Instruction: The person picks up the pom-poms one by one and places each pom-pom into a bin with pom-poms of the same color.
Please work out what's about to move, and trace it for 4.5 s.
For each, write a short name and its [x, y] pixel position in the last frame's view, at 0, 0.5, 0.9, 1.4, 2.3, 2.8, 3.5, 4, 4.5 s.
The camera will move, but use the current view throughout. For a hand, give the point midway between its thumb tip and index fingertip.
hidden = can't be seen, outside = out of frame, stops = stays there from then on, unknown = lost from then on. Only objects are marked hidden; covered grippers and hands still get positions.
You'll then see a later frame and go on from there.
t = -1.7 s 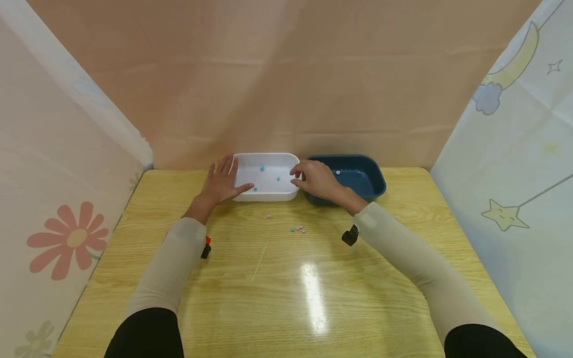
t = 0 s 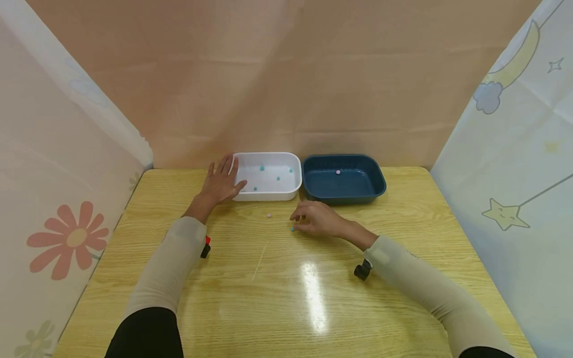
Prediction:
light blue pom-pom: [293, 230] [293, 230] [293, 229] [292, 229] [288, 222] [286, 214] [285, 194] [287, 182] [287, 172]
right hand: [296, 227] [296, 230] [295, 232] [296, 232] [292, 224] [290, 216] [289, 196] [290, 183] [289, 173]

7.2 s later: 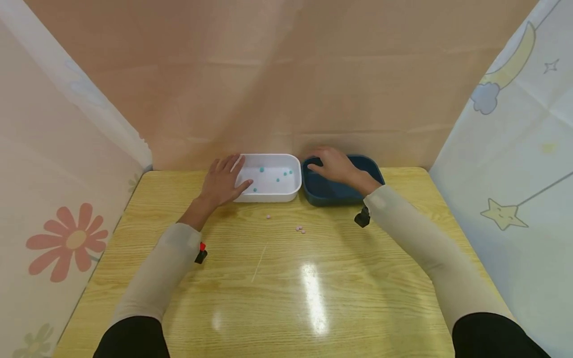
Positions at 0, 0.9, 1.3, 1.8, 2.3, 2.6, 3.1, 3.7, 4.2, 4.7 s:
pink pom-pom: [269, 217] [269, 217] [269, 217] [269, 217] [269, 217] [269, 217] [269, 216] [270, 218] [273, 220] [286, 215]
left hand: [249, 169] [264, 186] [267, 199] [270, 215] [271, 221] [272, 220] [272, 221] [275, 222] [277, 222] [290, 219]
right hand: [311, 163] [342, 167] [355, 170] [363, 174] stops

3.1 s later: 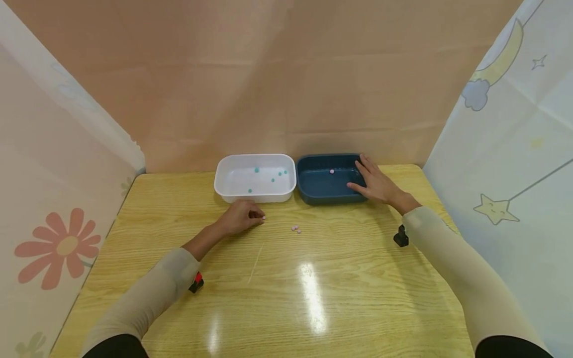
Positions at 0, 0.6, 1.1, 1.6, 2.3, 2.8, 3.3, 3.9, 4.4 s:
pink pom-pom: [264, 217] [266, 218] [268, 220] [281, 215] [296, 198] [304, 187] [309, 178] [310, 169] [309, 168]
left hand: [268, 221] [270, 222] [273, 222] [285, 219] [300, 201] [309, 189] [313, 180] [315, 169] [314, 169]

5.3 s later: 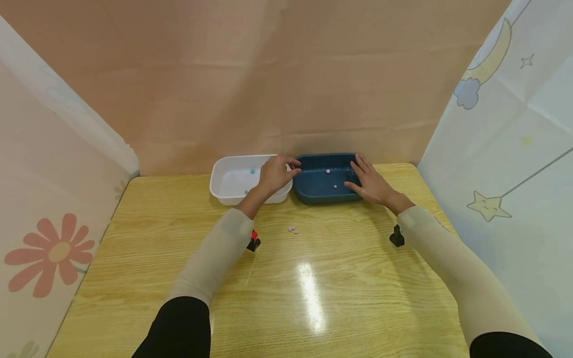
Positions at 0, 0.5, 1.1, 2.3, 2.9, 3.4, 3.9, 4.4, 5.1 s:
pink pom-pom: [290, 229] [290, 229] [290, 229] [290, 229] [290, 228] [290, 228] [291, 227] [292, 223] [297, 208]
left hand: [304, 168] [302, 176] [299, 196] [291, 227] [295, 231] [295, 232] [295, 231] [297, 225] [302, 211]

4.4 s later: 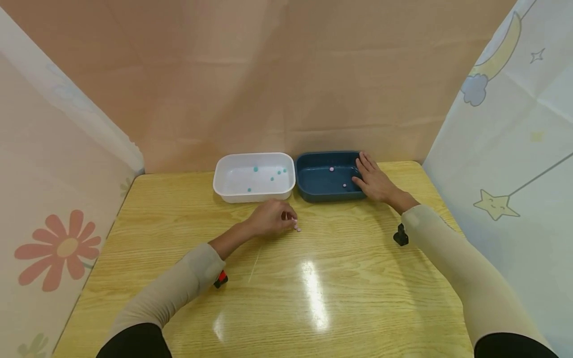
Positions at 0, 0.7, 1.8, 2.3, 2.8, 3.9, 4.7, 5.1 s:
pink pom-pom: [295, 221] [300, 206] [307, 183] [307, 175] [309, 169] [307, 163] [328, 169] [328, 169]
left hand: [300, 223] [305, 210] [312, 185] [311, 176] [314, 170] [313, 163] [310, 163] [308, 166]

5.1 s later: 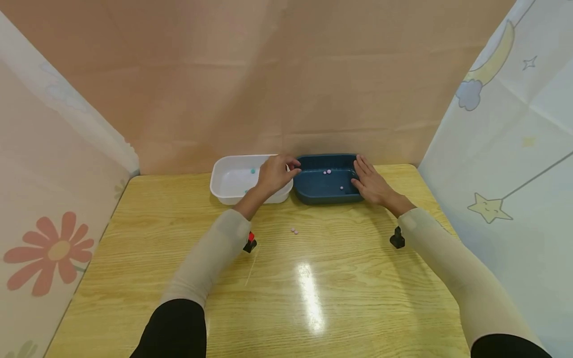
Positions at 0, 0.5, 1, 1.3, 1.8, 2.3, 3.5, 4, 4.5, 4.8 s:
pink pom-pom: [293, 230] [293, 230] [293, 230] [293, 230] [293, 230] [293, 230] [294, 229] [294, 227] [298, 220] [302, 215]
left hand: [305, 168] [304, 176] [304, 189] [302, 197] [299, 212] [298, 224] [298, 232] [298, 230] [303, 223] [307, 219]

